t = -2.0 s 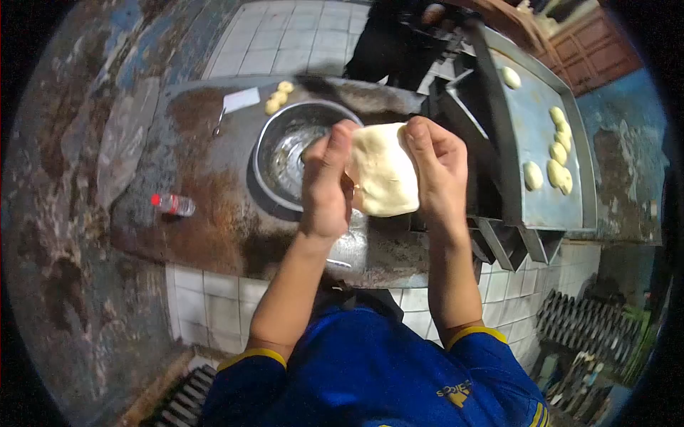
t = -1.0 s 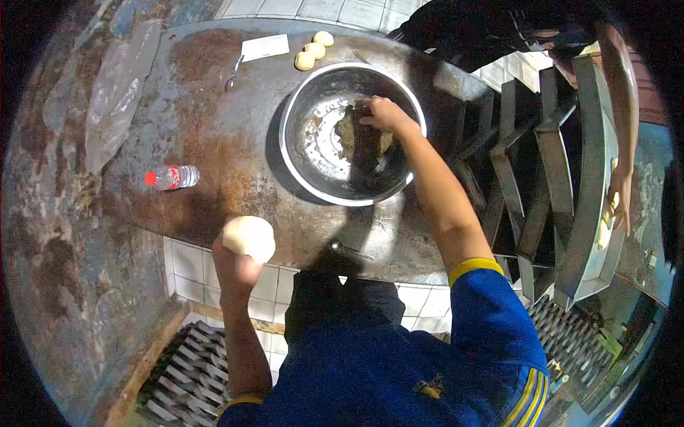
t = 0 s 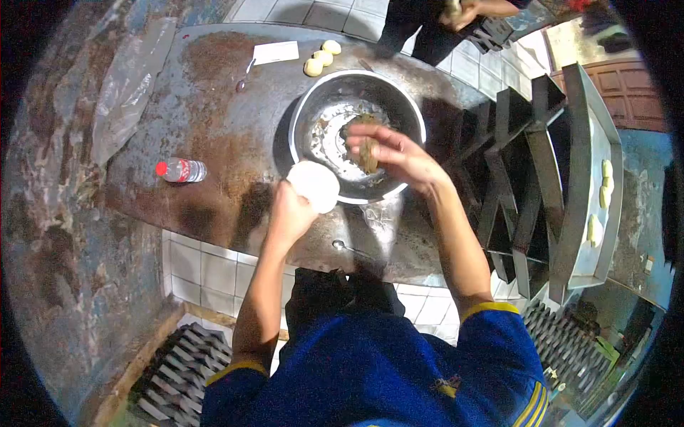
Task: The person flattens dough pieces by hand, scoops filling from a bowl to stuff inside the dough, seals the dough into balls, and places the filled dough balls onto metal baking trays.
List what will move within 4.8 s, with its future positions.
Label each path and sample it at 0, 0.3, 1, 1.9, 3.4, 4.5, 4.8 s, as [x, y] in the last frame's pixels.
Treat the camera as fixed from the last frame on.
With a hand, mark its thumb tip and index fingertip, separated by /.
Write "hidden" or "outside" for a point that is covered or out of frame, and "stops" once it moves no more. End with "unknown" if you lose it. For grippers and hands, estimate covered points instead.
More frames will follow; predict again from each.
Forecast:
pale dough piece: [314, 186] [350, 206] [362, 240] [503, 314] [593, 304] [595, 246] [596, 246]
lump of brown filling: [367, 156] [353, 209] [366, 249] hidden hidden hidden hidden
left hand: [324, 193]/[319, 176] [371, 216]/[366, 195] [375, 277]/[377, 229] [513, 310]/[517, 296] [600, 309]/[619, 297] [594, 289]/[611, 264] [604, 290]/[612, 258]
right hand: [371, 150]/[354, 133] [360, 211]/[346, 169] [387, 292]/[389, 246] [510, 349]/[533, 320] [590, 341]/[602, 320] [597, 257]/[608, 230] [606, 255]/[610, 236]

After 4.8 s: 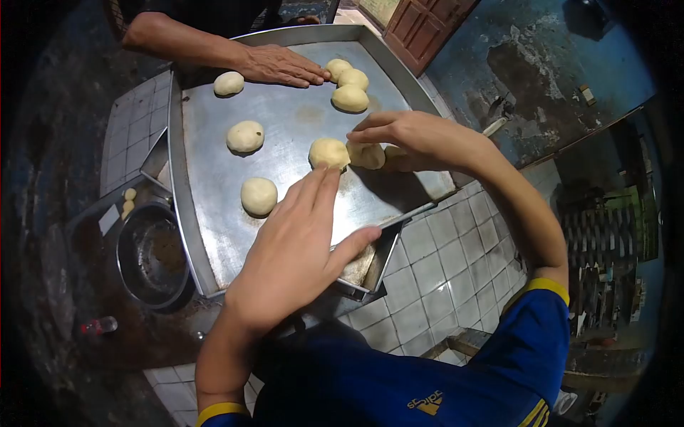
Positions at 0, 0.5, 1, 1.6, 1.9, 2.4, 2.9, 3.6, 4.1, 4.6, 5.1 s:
pale dough piece: [366, 154] [385, 171] [133, 297] [110, 332] [139, 340] [135, 349] [121, 337] [120, 309] [98, 317] [103, 323] [92, 309]
lump of brown filling: hidden hidden hidden hidden hidden hidden [165, 233] [119, 308] hidden hidden hidden
left hand: [370, 229]/[333, 168] [352, 185]/[326, 169] [68, 291]/[124, 271] [119, 335]/[119, 318] [140, 341]/[131, 328] [135, 347]/[130, 340] [123, 336]/[118, 328] [125, 315]/[117, 298] [110, 338]/[109, 310] [96, 319]/[104, 312] [94, 314]/[90, 299]
right hand: [394, 159]/[353, 135] [407, 183]/[384, 163] [123, 319]/[124, 284] [83, 323]/[91, 315] [155, 277]/[162, 257] [167, 244]/[178, 234] [165, 238]/[171, 233] [95, 326]/[94, 290] [96, 327]/[89, 311] [100, 344]/[73, 311] [93, 302]/[98, 299]

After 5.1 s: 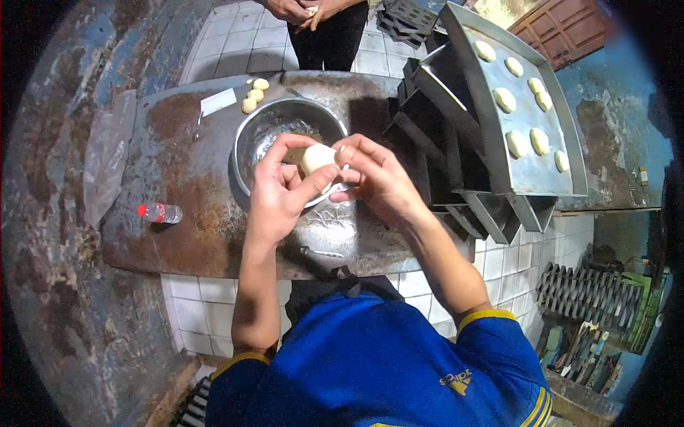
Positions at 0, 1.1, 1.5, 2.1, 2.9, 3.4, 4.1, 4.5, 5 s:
pale dough piece: [318, 161] [537, 206] [568, 211] [558, 159] [542, 153] stops
pale dough piece: [539, 142] [539, 142] [539, 142] [539, 142] [558, 83] [519, 125] [429, 168] [293, 168] [280, 179]
left hand: [331, 168]/[316, 147] [571, 211]/[568, 197] [579, 219]/[589, 189] [560, 192]/[567, 160] [577, 106]/[579, 88] [558, 136]/[538, 107] [423, 137]/[399, 107] [233, 139]/[275, 153] [213, 161]/[242, 153]
right hand: [344, 151]/[334, 152] [568, 250]/[570, 228] [584, 234]/[597, 206] [571, 169]/[568, 152] [549, 164]/[548, 133] [572, 148]/[554, 126] [458, 179]/[448, 156] [286, 173]/[290, 152] [285, 126]/[267, 163]

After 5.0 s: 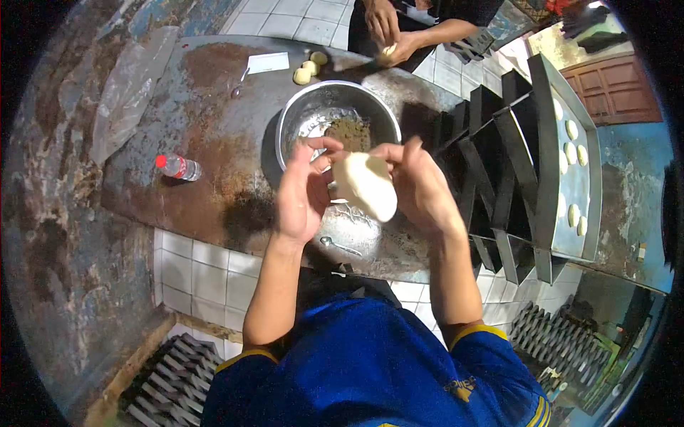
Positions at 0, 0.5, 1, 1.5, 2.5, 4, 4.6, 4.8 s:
pale dough piece: [366, 185] [325, 221] [273, 232] [263, 211] [355, 183] [429, 185] [589, 245] [596, 255]
lump of brown filling: hidden hidden hidden [342, 106] [360, 180] hidden hidden hidden
left hand: [304, 146]/[337, 145] [336, 230]/[324, 208] [288, 238]/[278, 222] [284, 214]/[273, 203] [373, 213]/[368, 169] [470, 204]/[460, 155] [574, 247]/[586, 198] [586, 254]/[598, 219]
right hand: [412, 141]/[364, 166] [345, 137]/[351, 127] [342, 128]/[332, 122] [343, 106]/[345, 100] [366, 207]/[365, 161] [407, 189]/[426, 141] [538, 263]/[535, 241] [589, 291]/[611, 257]

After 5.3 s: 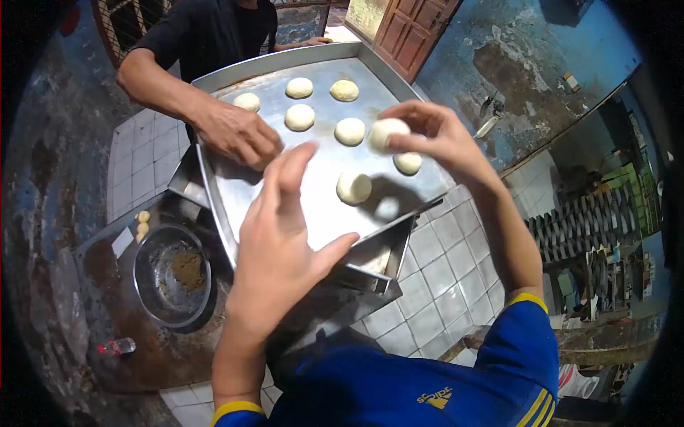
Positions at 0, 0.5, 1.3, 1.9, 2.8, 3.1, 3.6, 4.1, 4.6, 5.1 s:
pale dough piece: [389, 135] [374, 113] [379, 107] stops
pale dough piece: hidden hidden hidden hidden [350, 309] [204, 335] [132, 343] [166, 364] [142, 365] [151, 364]
metal baking tray: [315, 149] [315, 149] [315, 149] [332, 113] [313, 137] stops
steel bowl of filling: [173, 275] [173, 275] [173, 275] [173, 275] [173, 275] [173, 275] [173, 275] [173, 275] [183, 291] [181, 292]
left hand: [344, 234]/[312, 151] [341, 235]/[315, 186] [354, 260]/[343, 231] [357, 189]/[338, 182] [340, 263]/[338, 253] [157, 301]/[190, 315] [109, 328]/[123, 327] [175, 368]/[163, 354] [147, 366]/[143, 356] [159, 361]/[153, 354]
right hand: [391, 147]/[382, 121] [373, 120]/[371, 97] [426, 189]/[411, 172] [396, 218]/[387, 201] [359, 312]/[349, 291] [204, 358]/[207, 328] [119, 323]/[128, 329] [143, 342]/[143, 328] [215, 310]/[211, 308] [185, 280]/[183, 263]

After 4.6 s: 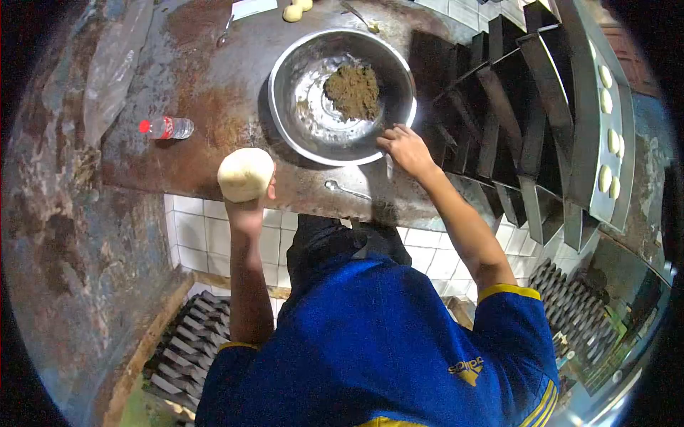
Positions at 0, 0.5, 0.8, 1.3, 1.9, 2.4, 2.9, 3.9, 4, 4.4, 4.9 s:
pale dough piece: [246, 174] [261, 175] [254, 190] [264, 153] [325, 116] [334, 126] [355, 131] [579, 249] [594, 261] [596, 298] [615, 244]
lump of brown filling: hidden hidden hidden [351, 72] [385, 97] [335, 123] hidden hidden hidden hidden hidden
left hand: [259, 179]/[253, 158] [283, 176]/[272, 161] [276, 190]/[260, 174] [282, 154]/[269, 143] [348, 130]/[334, 110] [356, 150]/[353, 114] [374, 150]/[377, 114] [598, 277]/[614, 246] [606, 283]/[626, 251] [602, 283]/[620, 264] [607, 242]/[627, 221]
right hand: [388, 145]/[378, 138] [364, 89]/[373, 69] [361, 76]/[372, 67] [368, 73]/[370, 59] [387, 99]/[379, 69] [366, 151]/[352, 70] [378, 150]/[369, 96] [566, 237]/[586, 204] [585, 257]/[599, 221] [576, 306]/[578, 292] [614, 260]/[624, 237]

